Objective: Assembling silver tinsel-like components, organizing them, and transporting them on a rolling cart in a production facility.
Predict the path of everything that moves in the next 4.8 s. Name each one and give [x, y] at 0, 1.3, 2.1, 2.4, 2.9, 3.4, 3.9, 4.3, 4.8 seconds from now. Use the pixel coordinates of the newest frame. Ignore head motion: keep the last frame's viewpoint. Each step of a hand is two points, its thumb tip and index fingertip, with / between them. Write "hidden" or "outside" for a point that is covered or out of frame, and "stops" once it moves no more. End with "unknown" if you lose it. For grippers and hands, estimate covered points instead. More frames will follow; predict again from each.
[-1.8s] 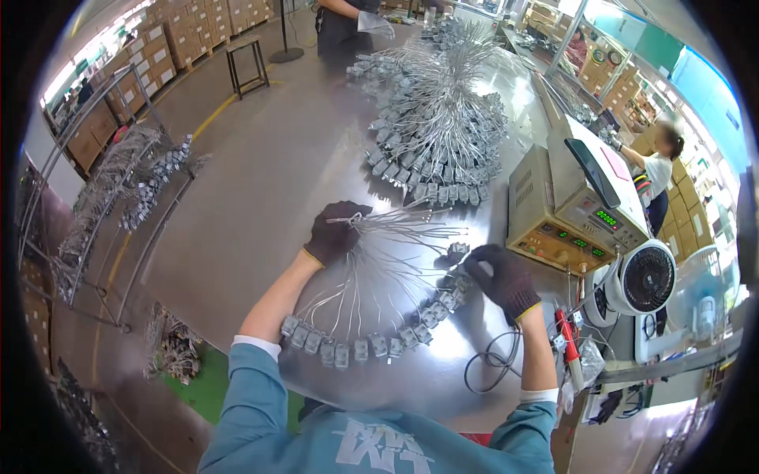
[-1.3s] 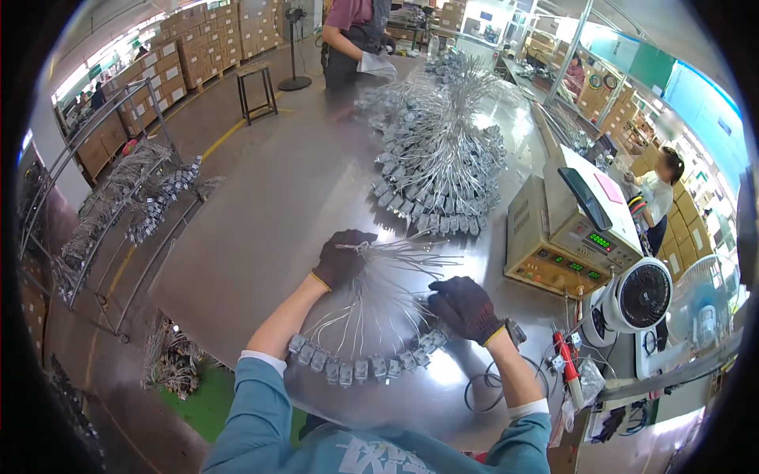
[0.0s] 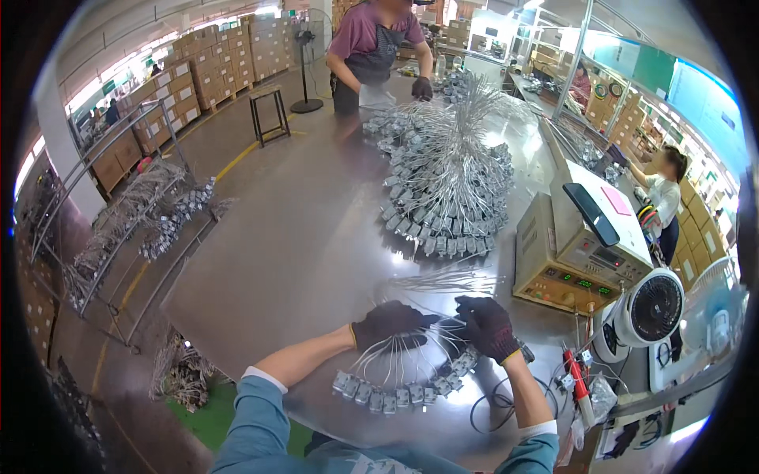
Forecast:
bundle of silver components with wire leads: [409, 355] [382, 353] [389, 354] [388, 355] stops
black test probe with cable: [525, 353] [494, 369] [463, 327] [457, 326] [460, 329] [460, 340] [453, 354] stops
left hand: [419, 340]/[430, 320] [387, 339]/[407, 328] [389, 330]/[407, 323] [389, 327]/[406, 323] [385, 325]/[403, 322] [388, 326]/[405, 321] [385, 333]/[405, 323] [385, 332]/[405, 322] [387, 326]/[404, 321]
right hand: [462, 313]/[459, 304] [496, 357]/[509, 346] [466, 328]/[467, 319] [458, 332]/[460, 319] [458, 335]/[460, 324] [459, 346]/[458, 334] [454, 357]/[456, 346] [450, 363]/[454, 352] [455, 363]/[455, 354]

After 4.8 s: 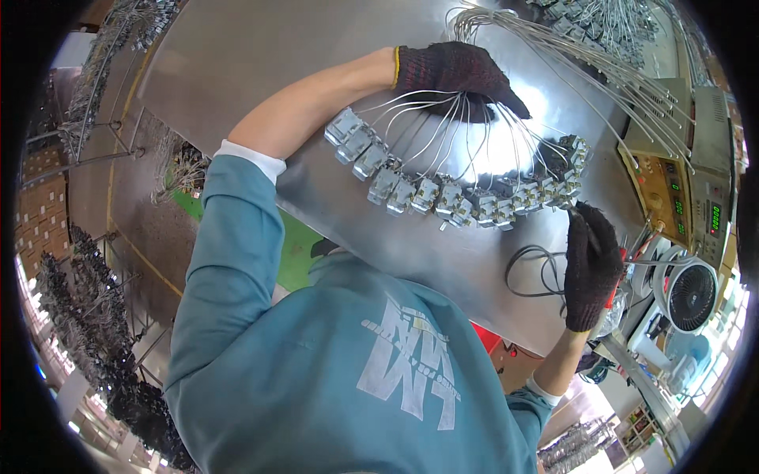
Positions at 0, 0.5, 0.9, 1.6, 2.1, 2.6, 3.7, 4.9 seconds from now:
bundle of silver components with wire leads: [467, 160] [469, 157] [472, 157] [473, 157] [476, 153] [479, 154] [478, 153] [486, 152]
black test probe with cable: [575, 213] [573, 202] [564, 199] [550, 198] [554, 186] [557, 190] [554, 187] [543, 205]
left hand: [488, 108]/[523, 113] [488, 108]/[527, 112] [490, 107]/[530, 109] [493, 108]/[524, 106] [489, 96]/[532, 98] [495, 99]/[530, 99] [492, 104]/[521, 96] [497, 104]/[525, 90]
right hand: [575, 225]/[580, 210] [574, 217]/[582, 201] [566, 211]/[573, 195] [554, 213]/[556, 195] [560, 204]/[562, 184] [562, 201]/[564, 185] [560, 206]/[559, 188] [545, 225]/[547, 206]

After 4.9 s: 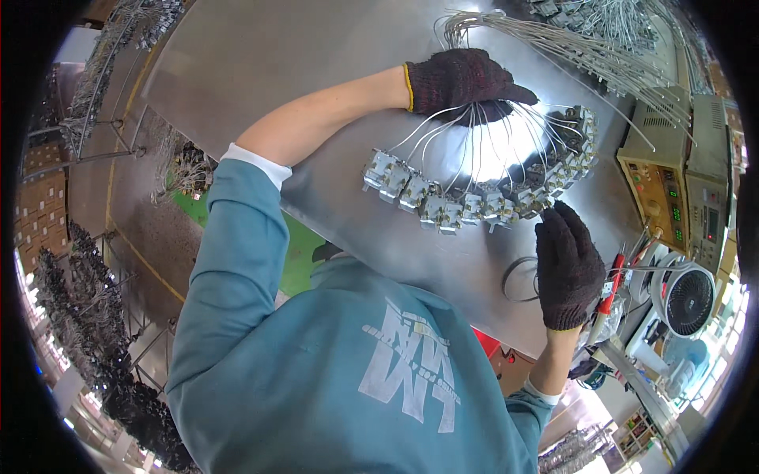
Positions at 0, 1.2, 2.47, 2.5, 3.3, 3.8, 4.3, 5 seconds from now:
bundle of silver components with wire leads: [492, 160] [527, 151] [542, 119] stops
black test probe with cable: [547, 213] [560, 205] [568, 207] [567, 208] [563, 203] [556, 215] [548, 210] [539, 223]
left hand: [504, 114]/[532, 100] [510, 110]/[516, 84] [489, 230]/[561, 204] [483, 252]/[561, 223] [507, 225]/[553, 168] [507, 222]/[559, 169] [511, 222]/[548, 168] [502, 222]/[556, 171]
right hand: [548, 232]/[551, 214] [564, 221]/[569, 206] [570, 220]/[573, 202] [570, 221]/[573, 203] [564, 218]/[570, 195] [557, 231]/[564, 211] [554, 227]/[559, 209] [536, 244]/[543, 226]

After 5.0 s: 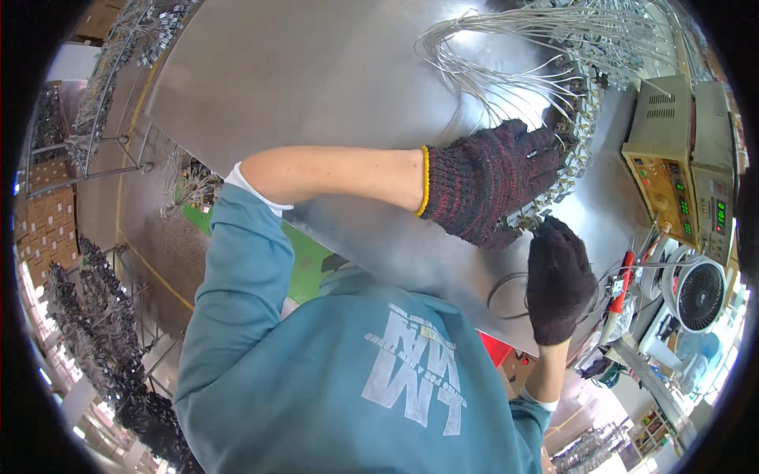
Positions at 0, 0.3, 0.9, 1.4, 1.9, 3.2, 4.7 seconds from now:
bundle of silver components with wire leads: [540, 118] [536, 118] [542, 119] [547, 123] [556, 128] [552, 126] [564, 138]
black test probe with cable: [540, 226] [530, 228] [520, 234] [521, 235] [538, 242] [514, 244] [511, 227]
left hand: [503, 227]/[554, 173] [500, 228]/[551, 175] [498, 232]/[550, 176] [443, 221]/[541, 213] [480, 234]/[553, 215] [478, 231]/[549, 208] [492, 225]/[561, 201]
right hand: [538, 247]/[543, 229] [531, 250]/[532, 232] [516, 262]/[517, 241] [520, 257]/[521, 238] [536, 261]/[543, 244] [513, 271]/[514, 247] [519, 265]/[519, 237]

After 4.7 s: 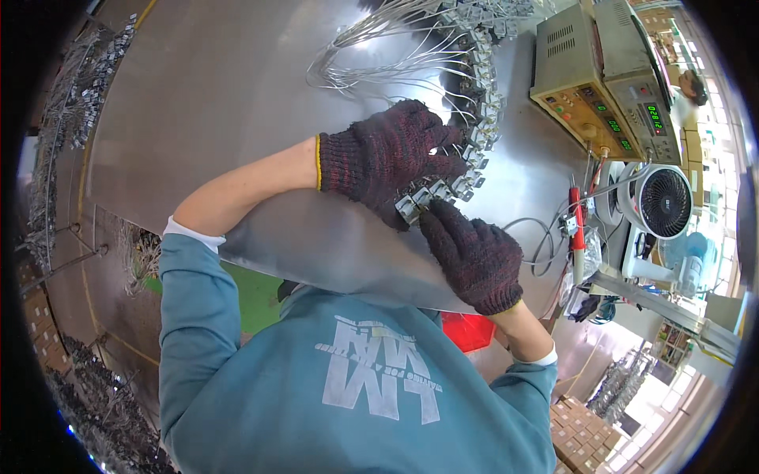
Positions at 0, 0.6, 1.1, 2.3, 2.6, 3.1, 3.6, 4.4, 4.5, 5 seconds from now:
bundle of silver components with wire leads: [445, 104] [446, 101] [443, 99] [452, 104] [453, 101] [446, 103] [456, 136] [470, 66] [484, 35] [455, 3]
black test probe with cable: [428, 210] [429, 209] [433, 209] [447, 224] [440, 220] [438, 224] [539, 202] stops
left hand: [401, 215]/[463, 168] [399, 216]/[464, 165] [395, 218]/[454, 173] [401, 228]/[447, 180] [406, 211]/[453, 173] [403, 224]/[466, 175] [403, 124]/[398, 67] [296, 27]/[281, 21] [287, 18]/[272, 11] [334, 39]/[329, 39]
right hand: [449, 245]/[437, 218] [452, 244]/[433, 213] [444, 244]/[432, 217] [420, 249]/[414, 232] [436, 250]/[423, 227] [451, 247]/[439, 230] [533, 189]/[544, 163] outside outside [466, 82]/[502, 25]

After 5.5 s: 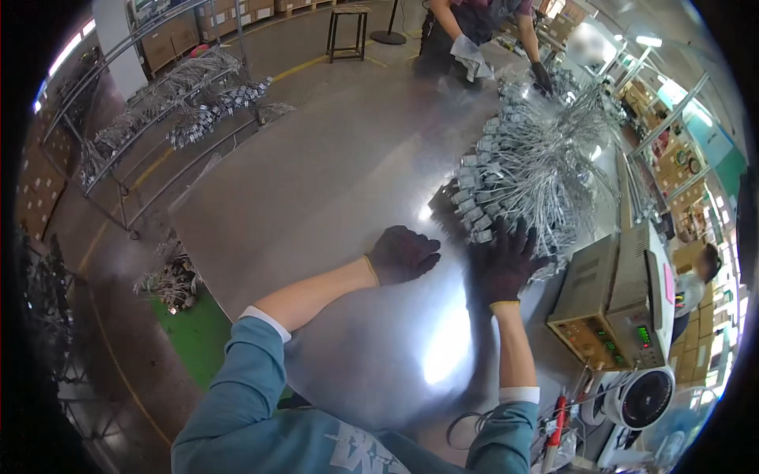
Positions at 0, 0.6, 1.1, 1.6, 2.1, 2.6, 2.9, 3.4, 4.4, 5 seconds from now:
left hand: [432, 260]/[429, 251] [444, 260]/[437, 250] [462, 269]/[459, 258] [475, 299]/[470, 295] [479, 324]/[483, 316] [469, 329]/[460, 324] [454, 351]/[449, 343] [295, 392]/[297, 375] [213, 278]/[203, 271] [232, 317]/[231, 311]
right hand: [479, 246]/[500, 220] [500, 221]/[518, 197] [493, 260]/[504, 234] [488, 306]/[490, 288] [491, 312]/[491, 300] [487, 326]/[487, 321] [463, 326]/[462, 320] [264, 313]/[253, 306] [164, 209]/[166, 200] [169, 205]/[173, 199]

